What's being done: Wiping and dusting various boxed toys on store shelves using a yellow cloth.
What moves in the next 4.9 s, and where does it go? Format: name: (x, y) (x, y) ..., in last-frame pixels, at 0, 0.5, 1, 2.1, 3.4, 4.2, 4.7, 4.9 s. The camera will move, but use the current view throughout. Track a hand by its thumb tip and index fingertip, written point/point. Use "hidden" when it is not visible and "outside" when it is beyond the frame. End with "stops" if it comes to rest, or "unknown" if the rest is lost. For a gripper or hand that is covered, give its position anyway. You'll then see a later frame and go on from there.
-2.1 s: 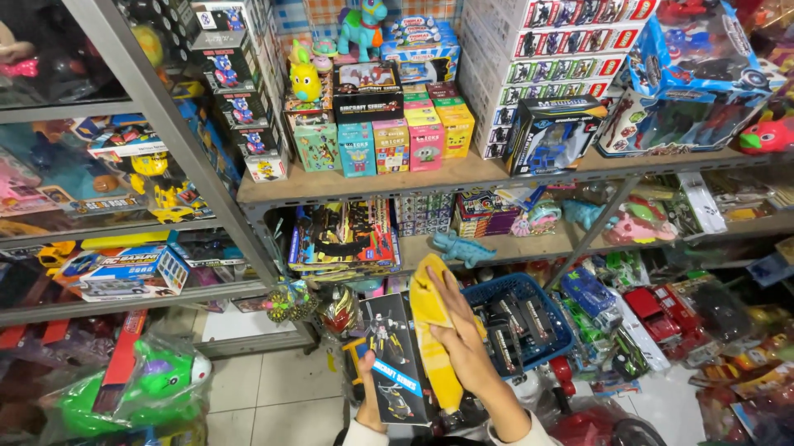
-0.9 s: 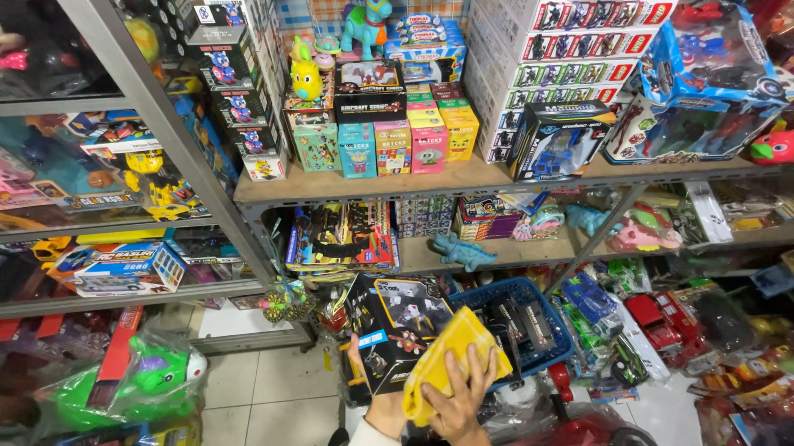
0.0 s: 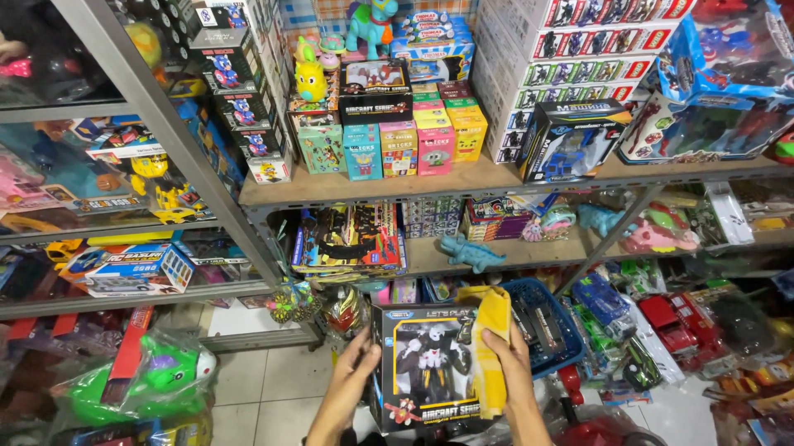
yellow checked cloth: (491, 344) (428, 317) (408, 302) hidden (432, 361) (413, 383) (451, 373) (404, 380)
black Aircraft Series box with white robot: (428, 368) (383, 348) (379, 324) (386, 306) (384, 292) (388, 304) (383, 319) (377, 311)
left hand: (378, 348)/(374, 325) (408, 362)/(362, 308) (394, 349)/(365, 279) (342, 314)/(349, 308) (350, 311)/(359, 300) (349, 322)/(356, 302) (348, 339)/(352, 322) (334, 332)/(325, 309)
right hand: (484, 334)/(485, 311) (402, 346)/(392, 315) (405, 320)/(376, 274) unknown

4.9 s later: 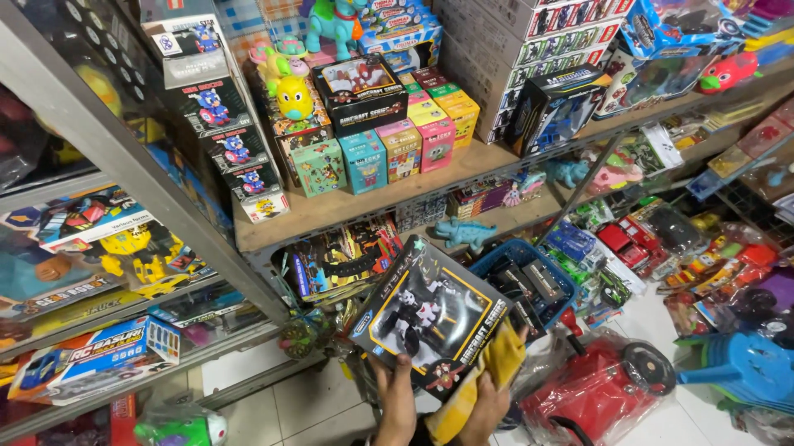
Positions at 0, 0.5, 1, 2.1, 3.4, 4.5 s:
yellow checked cloth: (481, 378) (472, 339) (466, 313) (494, 302) (559, 303) (584, 291)
black Aircraft Series box with white robot: (432, 320) (416, 319) (415, 308) (428, 336) (506, 264) (527, 302)
left hand: (401, 355)/(373, 333) (413, 364)/(361, 329) (424, 360)/(370, 313) (406, 356)/(376, 298) (479, 287)/(443, 273) (558, 332)/(497, 274)
right hand: (494, 380)/(508, 357) (451, 354)/(447, 315) (455, 325)/(451, 285) (481, 276)/(466, 264) (575, 293)/(558, 277) (579, 303)/(562, 265)

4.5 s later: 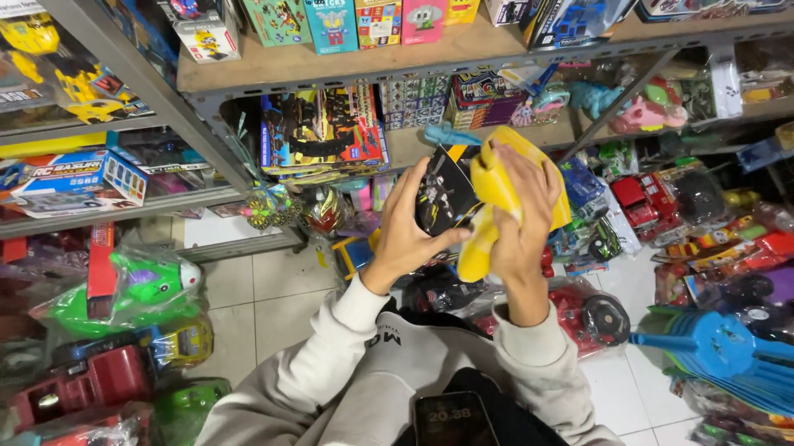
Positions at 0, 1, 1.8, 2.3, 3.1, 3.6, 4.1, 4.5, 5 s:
yellow checked cloth: (509, 192) (492, 224) (472, 254) (462, 214) (475, 219) (441, 205) (458, 223) (438, 197) (423, 191)
black Aircraft Series box with white robot: (449, 196) (435, 239) (417, 193) (419, 179) (404, 214) (414, 242) (415, 244) (400, 239) (372, 212)
left hand: (472, 235)/(425, 157) (428, 265)/(404, 186) (365, 201)/(381, 192) (418, 224)/(370, 193) (388, 224)/(355, 201) (374, 222)/(386, 209) (385, 218)/(397, 213) (403, 232)/(417, 219) (367, 213)/(352, 210)
right hand: (497, 204)/(494, 156) (480, 214)/(457, 178) (499, 240)/(500, 215) (436, 228)/(431, 179) (460, 226)/(447, 184) (386, 282)/(374, 229) unknown

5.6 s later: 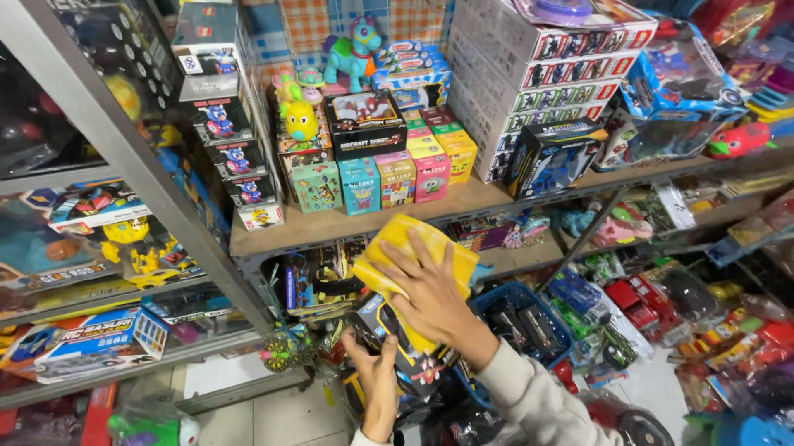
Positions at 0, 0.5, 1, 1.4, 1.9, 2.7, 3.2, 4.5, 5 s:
yellow checked cloth: (416, 266) (411, 275) (445, 343) (432, 354) (442, 337) (421, 362) (459, 372) (507, 241) (488, 216)
black Aircraft Series box with white robot: (407, 344) (395, 344) (380, 330) (381, 317) (396, 357) (365, 331) (382, 315) (461, 157) (454, 142)
left hand: (392, 334)/(360, 320) (349, 328)/(337, 311) (310, 317)/(321, 304) (393, 337)/(319, 285) (359, 368)/(351, 287) (317, 324)/(351, 300) (349, 301)/(367, 280) (479, 174)/(447, 134) (475, 170)/(458, 147)
right hand: (396, 299)/(376, 263) (399, 262)/(403, 262) (446, 339)/(431, 334) (434, 352)/(431, 331) (441, 341)/(436, 326) (412, 378)/(426, 339) (472, 395)/(481, 358) (518, 209)/(515, 198) (492, 196)/(495, 165)

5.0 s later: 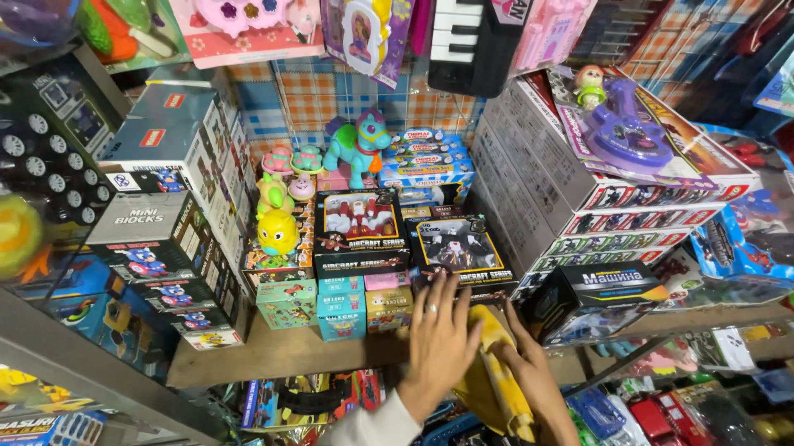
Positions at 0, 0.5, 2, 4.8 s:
yellow checked cloth: (494, 372) (501, 335) (501, 311) outside
black Aircraft Series box with white robot: (459, 254) (454, 230) (440, 224) (440, 224)
left hand: (480, 319)/(461, 283) (465, 311)/(451, 271) (416, 383)/(417, 359) (420, 419)/(400, 396)
right hand: (501, 347)/(508, 299) (505, 312)/(499, 270) (510, 284)/(506, 248) outside

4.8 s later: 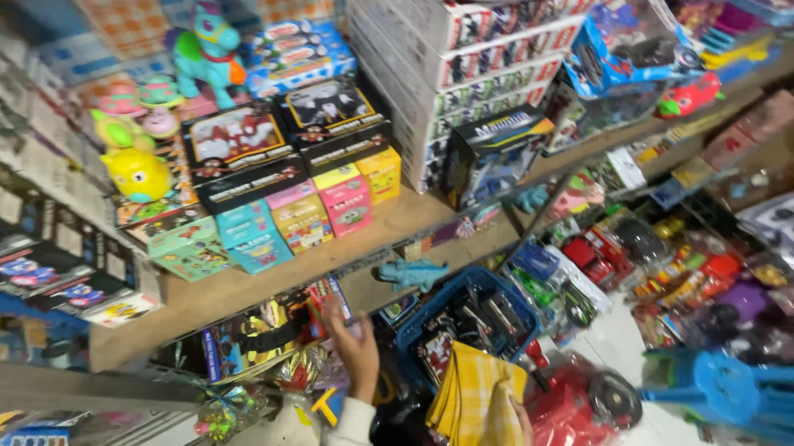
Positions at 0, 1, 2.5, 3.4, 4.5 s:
yellow checked cloth: (478, 396) (490, 403) outside outside (454, 394)
black Aircraft Series box with red robot: (439, 349) (465, 349) outside outside (379, 410)
left hand: (368, 315)/(344, 302) (484, 357)/(459, 355) outside outside (366, 425)/(388, 401)
right hand: (498, 423)/(485, 416) (506, 400)/(502, 401) outside outside/(287, 418) (450, 444)/(456, 419)

